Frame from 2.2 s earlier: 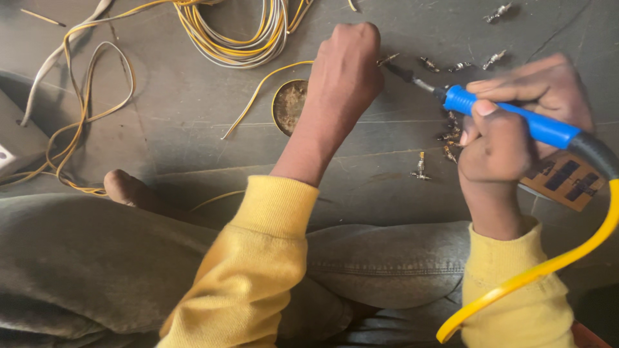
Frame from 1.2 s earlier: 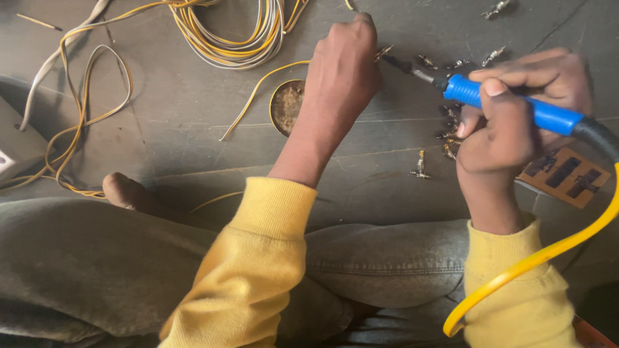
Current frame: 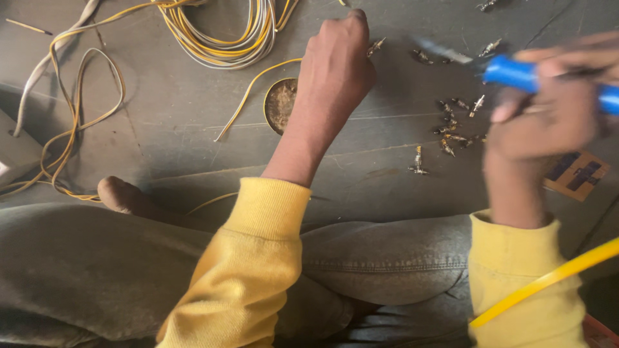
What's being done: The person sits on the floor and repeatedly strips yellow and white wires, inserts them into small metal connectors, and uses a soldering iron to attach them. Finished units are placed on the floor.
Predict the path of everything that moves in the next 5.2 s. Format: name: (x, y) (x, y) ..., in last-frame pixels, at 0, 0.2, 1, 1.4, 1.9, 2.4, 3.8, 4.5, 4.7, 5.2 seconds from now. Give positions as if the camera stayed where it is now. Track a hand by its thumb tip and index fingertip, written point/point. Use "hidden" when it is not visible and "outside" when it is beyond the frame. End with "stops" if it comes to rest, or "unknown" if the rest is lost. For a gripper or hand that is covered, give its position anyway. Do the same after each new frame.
blue soldering iron with yellow cord: (546, 82) (616, 66) outside outside (598, 81) (555, 107) (517, 95) (511, 98) (501, 102) (541, 90)
short yellow wire: (290, 61) (291, 61) (303, 61) (307, 60) (307, 57) (309, 51) stops
small metal connector: (375, 46) (376, 49) (393, 58) (396, 71) stops
left hand: (353, 50)/(354, 31) (353, 50)/(355, 23) (367, 55)/(371, 32) (369, 60)/(377, 51) (372, 59)/(375, 58) (371, 55)/(380, 44) (370, 63)/(379, 46) stops
right hand: (545, 71)/(528, 78) (594, 79)/(582, 86) (614, 86)/(604, 94) (613, 87)/(604, 95) (579, 100)/(571, 106) (559, 123)/(548, 129) (536, 94)/(523, 104) (512, 94)/(507, 97) (500, 96)/(496, 99) (538, 102)/(528, 104)

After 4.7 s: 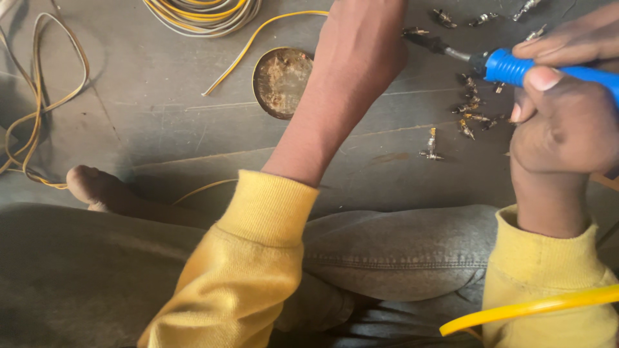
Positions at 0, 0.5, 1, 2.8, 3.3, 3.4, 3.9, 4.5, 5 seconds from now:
blue soldering iron with yellow cord: (546, 74) (595, 58) hidden outside stops
short yellow wire: (309, 13) (309, 13) (314, 11) (312, 11) (313, 15) (313, 14) (300, 31) (424, 113) (435, 49)
small metal connector: (415, 32) (415, 32) (415, 32) (415, 32) (432, 22) (433, 24) outside hidden hidden
left hand: (380, 31)/(392, 8) (381, 31)/(391, 11) (382, 31)/(389, 14) (374, 27)/(382, 9) (375, 27)/(383, 15) (375, 27)/(384, 13) outside outside outside
right hand: (544, 67)/(537, 71) (588, 74)/(573, 77) outside/(607, 76) unknown

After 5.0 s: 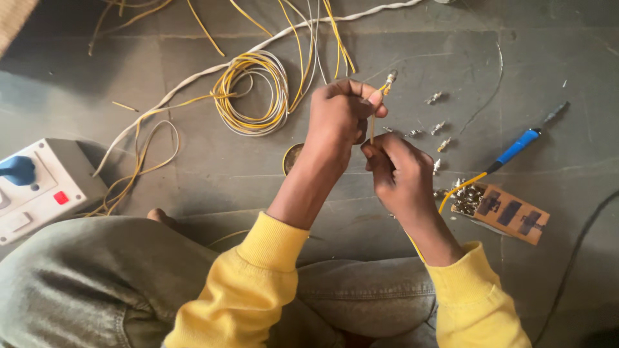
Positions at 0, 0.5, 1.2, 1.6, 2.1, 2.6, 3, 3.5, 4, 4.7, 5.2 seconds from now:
short yellow wire: (372, 143) (427, 124) hidden hidden hidden hidden hidden hidden hidden hidden hidden
small metal connector: (391, 79) (483, 20) hidden hidden hidden hidden hidden hidden hidden hidden hidden
small metal connector with brass tip: (444, 145) (444, 145) (444, 145) (444, 145) (441, 139) (438, 130) (425, 130) (418, 129) (415, 140) (380, 149) (376, 156)
left hand: (377, 93)/(377, 97) (354, 85)/(351, 92) (355, 74)/(354, 87) (372, 120)/(382, 106) (460, 142)/(474, 125) (423, 121)/(417, 115) (414, 128)/(410, 129) (412, 128)/(421, 117) (408, 136)/(417, 132) (348, 116)/(352, 100) (333, 77)/(322, 72)
right hand: (372, 146)/(373, 150) (443, 87)/(433, 85) (189, 239)/(184, 198) (525, 170)/(519, 164) outside/(600, 182) (479, 146)/(471, 138) (428, 137)/(427, 127) (426, 134)/(433, 126) (425, 143)/(435, 141) (387, 150)/(391, 139) (400, 135)/(404, 131)

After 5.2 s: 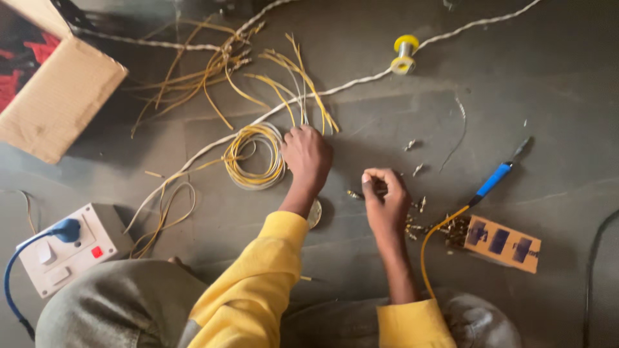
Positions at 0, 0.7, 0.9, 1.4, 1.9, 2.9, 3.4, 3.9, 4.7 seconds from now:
blue soldering iron with yellow cord: (494, 179) (494, 179) (494, 179) (494, 179) (494, 179) (497, 171) (548, 177) (536, 176) (535, 175)
short yellow wire: hidden (335, 159) (339, 178) (317, 181) (309, 184) (283, 195) (292, 190) (294, 178) (294, 181)
left hand: (316, 138)/(307, 135) (335, 205)/(325, 203) (322, 178)/(317, 175) (326, 134)/(320, 127) (331, 136)/(326, 124) (324, 157)/(330, 151) (335, 163)/(338, 160) (337, 172)/(342, 167) (340, 173)/(344, 171)
right hand: (366, 176)/(368, 173) (354, 185)/(340, 189) (344, 187)/(333, 194) (316, 209)/(311, 215) (307, 212)/(304, 224) (497, 193)/(488, 168) (576, 174)/(573, 174) (558, 165)/(565, 167) (559, 164)/(561, 165)

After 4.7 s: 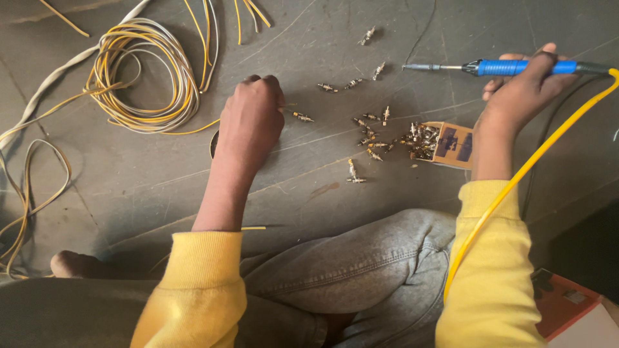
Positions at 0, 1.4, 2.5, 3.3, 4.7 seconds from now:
blue soldering iron with yellow cord: (515, 68) (403, 117) (384, 115) (339, 91) (354, 81)
short yellow wire: (201, 130) (216, 129) (217, 127) (204, 157) (212, 155)
left hand: (271, 105)/(276, 100) (271, 108)/(275, 104) (275, 109)/(275, 103) (271, 111)/(262, 109) (274, 117)/(268, 111)
right hand: (552, 50)/(550, 51) (435, 113)/(405, 109) (400, 110)/(383, 111) (315, 116)/(304, 105) (330, 101)/(329, 93)

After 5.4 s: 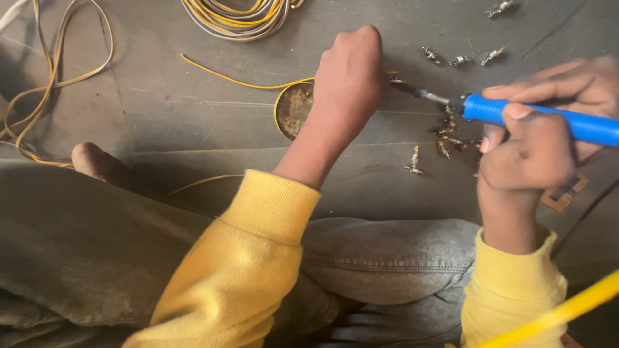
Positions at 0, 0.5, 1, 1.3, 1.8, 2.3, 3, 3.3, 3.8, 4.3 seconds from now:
blue soldering iron with yellow cord: (532, 118) (504, 101) (486, 118) (475, 122) (479, 130) (474, 131) (526, 121) outside outside outside
right hand: (518, 105)/(510, 110) (498, 88)/(489, 99) (464, 108)/(463, 103) (456, 111)/(455, 106) (434, 105)/(439, 103) (451, 118)/(454, 113) (519, 116)/(511, 114) outside outside outside

